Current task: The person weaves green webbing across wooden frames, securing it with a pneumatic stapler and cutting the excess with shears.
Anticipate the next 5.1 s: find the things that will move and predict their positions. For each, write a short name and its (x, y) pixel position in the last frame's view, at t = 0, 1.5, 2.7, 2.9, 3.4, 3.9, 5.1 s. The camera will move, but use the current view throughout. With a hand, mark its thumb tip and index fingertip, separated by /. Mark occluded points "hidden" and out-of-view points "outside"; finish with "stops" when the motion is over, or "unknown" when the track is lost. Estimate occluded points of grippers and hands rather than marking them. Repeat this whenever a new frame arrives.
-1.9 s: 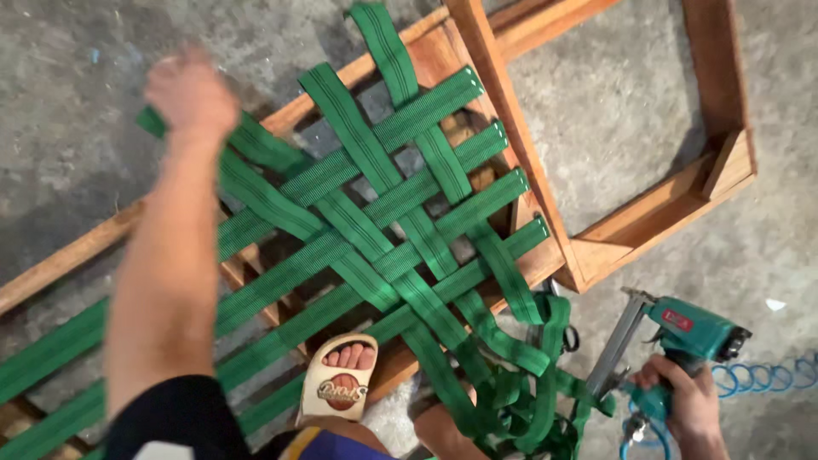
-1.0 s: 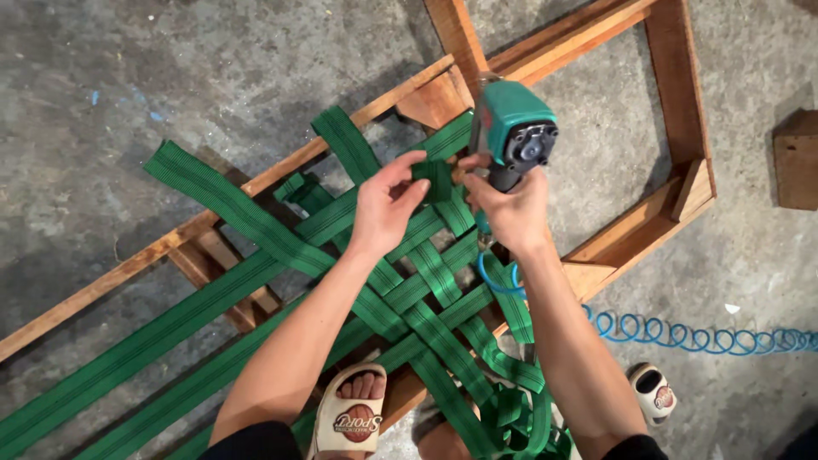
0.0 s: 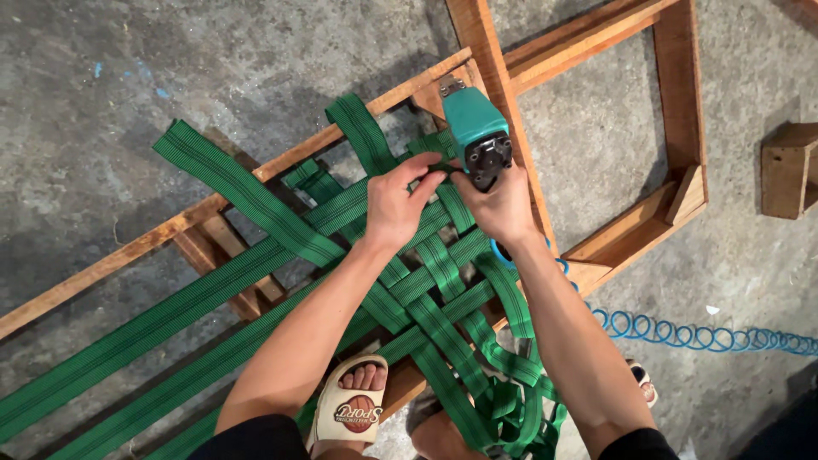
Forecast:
teal pneumatic stapler: (476, 134) (470, 94) (457, 109) (453, 112) (434, 114) (475, 94) (392, 112)
green webbing strap: (456, 211) (445, 165) (412, 156) stops
green webbing strap: (437, 262) (437, 262) (439, 245) (441, 245) (445, 241) (421, 219) (431, 239)
green webbing strap: (399, 279) (399, 279) (399, 279) (399, 279) (399, 279) (399, 279) (384, 227)
left hand: (441, 176)/(436, 159) (419, 81)/(404, 94) (412, 164)/(405, 146) (404, 160)/(401, 149) (415, 169)/(411, 157) (361, 97)/(355, 106) (314, 146)/(308, 134)
right hand: (454, 176)/(458, 163) (461, 118)/(461, 131) (429, 152)/(441, 142) (429, 164)/(423, 140) (430, 160)/(432, 146) (451, 124)/(462, 117) (390, 145)/(394, 147)

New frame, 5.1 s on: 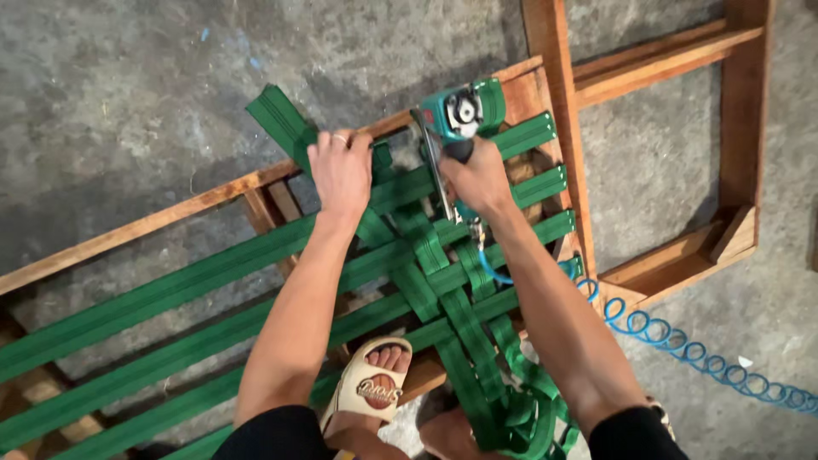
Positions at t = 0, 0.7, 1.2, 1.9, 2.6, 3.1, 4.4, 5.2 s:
teal pneumatic stapler: (452, 130) (406, 143) (437, 120) (425, 120) (412, 120) (390, 136) (384, 121) (330, 149)
green webbing strap: (422, 236) (419, 231) (431, 227) (422, 220) (439, 201) stops
green webbing strap: (377, 233) (377, 233) (377, 233) (377, 233) (376, 190) (386, 237) (386, 225) (727, 206)
left hand: (371, 147)/(368, 135) (393, 177)/(389, 173) (393, 157)/(392, 155) (382, 115)/(363, 120) (284, 98)/(280, 93) (372, 186)/(367, 182) (338, 123)/(326, 133) (271, 186)/(262, 181)
right hand: (443, 161)/(446, 163) (405, 184)/(409, 160) (423, 156)/(432, 145) (417, 157)/(422, 169) (408, 156)/(411, 161) (392, 187)/(385, 169) (397, 166)/(406, 179) (350, 189)/(356, 189)

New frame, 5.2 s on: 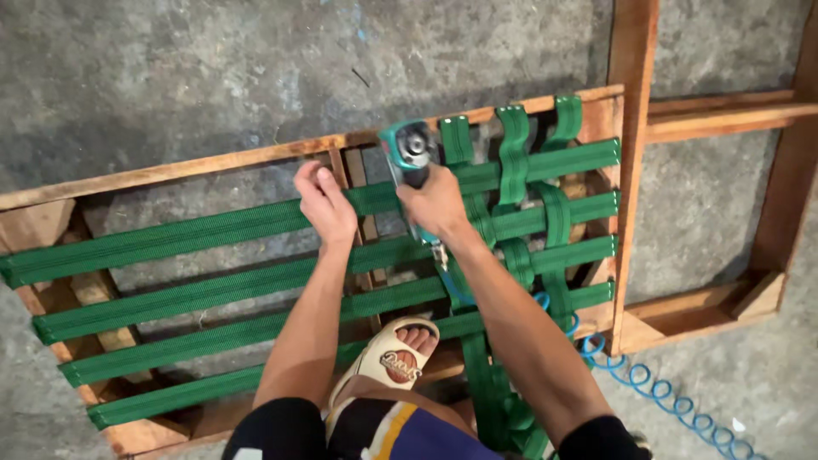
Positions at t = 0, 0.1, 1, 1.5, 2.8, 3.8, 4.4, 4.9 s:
teal pneumatic stapler: (412, 160) (416, 167) (788, 376) (782, 378) (782, 378) (715, 372) (694, 400) (651, 411)
green webbing strap: (556, 215) (556, 215) (556, 215) (594, 232) (594, 253) (616, 249) stops
left hand: (324, 170)/(315, 162) (335, 183)/(324, 175) (428, 201)/(415, 190) (485, 359)/(480, 341) (532, 203)/(537, 124) (504, 215)/(504, 139) (506, 200)/(512, 137) (507, 196)/(509, 163)
right hand: (404, 189)/(408, 190) (405, 195)/(413, 181) (669, 369)/(707, 359) (493, 357)/(511, 349) (562, 395)/(559, 403) (616, 409)/(621, 406) (629, 420)/(638, 420) (598, 440)/(602, 436)

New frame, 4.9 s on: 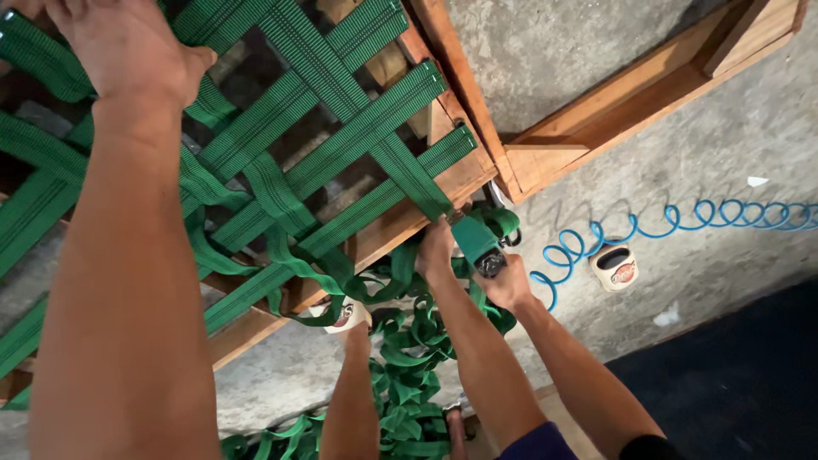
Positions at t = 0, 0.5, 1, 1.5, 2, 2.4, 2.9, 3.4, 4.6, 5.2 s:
teal pneumatic stapler: (477, 245) (466, 249) (439, 140) (406, 135) (406, 135) (406, 135) (406, 135) (420, 257) (410, 275) (410, 112)
green webbing strap: (268, 185) (268, 185) (268, 185) (257, 132) (302, 121) (282, 114) (256, 136) stops
left hand: (199, 49)/outside (214, 51)/outside (146, 119)/(13, 19) (151, 120)/(32, 0) (146, 106)/outside (142, 134)/(9, 19) (129, 120)/outside (115, 104)/(40, 65) unknown
right hand: (477, 274)/(484, 267) (467, 276)/(473, 261) (445, 185)/(460, 131) (321, 252)/(331, 247) (430, 283)/(429, 273) (432, 290)/(427, 281) (418, 204)/(434, 171) (431, 282)/(438, 271) (419, 297)/(428, 280) (407, 167)/(422, 127)

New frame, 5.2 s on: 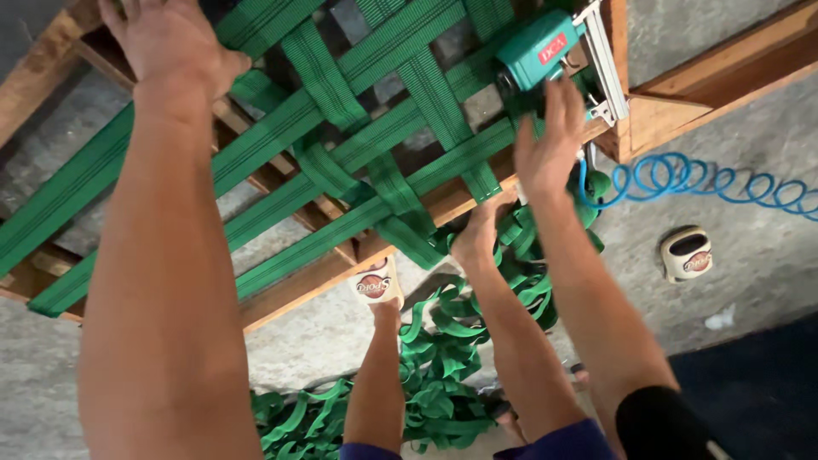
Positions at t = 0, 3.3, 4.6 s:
teal pneumatic stapler: (560, 61) (528, 224) (584, 100)
green webbing strap: (320, 166) (320, 166) (339, 176)
left hand: (247, 56)/outside (229, 59)/(174, 28) (236, 110)/(170, 16)
right hand: (520, 126)/(549, 83) (522, 254)/(546, 206) (379, 238)/(374, 224)

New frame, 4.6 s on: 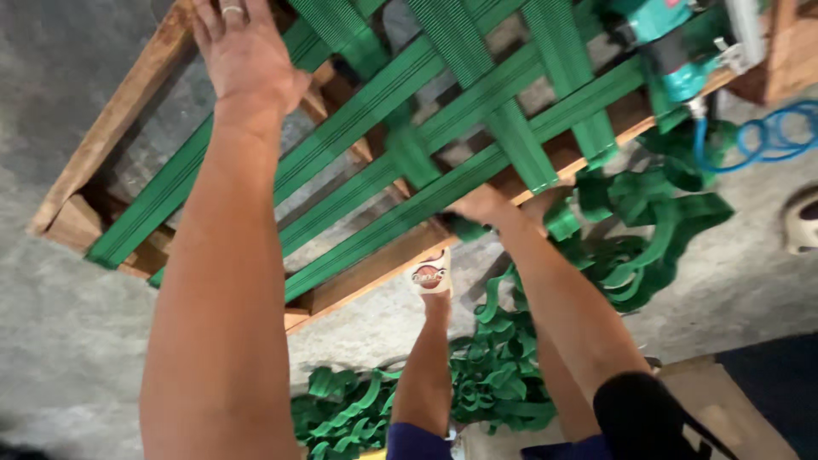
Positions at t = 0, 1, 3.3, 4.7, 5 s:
teal pneumatic stapler: (684, 38) (684, 38) (517, 298) outside outside
green webbing strap: (403, 141) (376, 85) (393, 114) stops
left hand: (306, 74)/outside (308, 78)/outside (288, 70)/outside (502, 316)/(477, 292) (734, 188)/(755, 139)
right hand: (441, 205)/(434, 192) (519, 261)/(523, 261) (520, 323)/(527, 280) outside outside

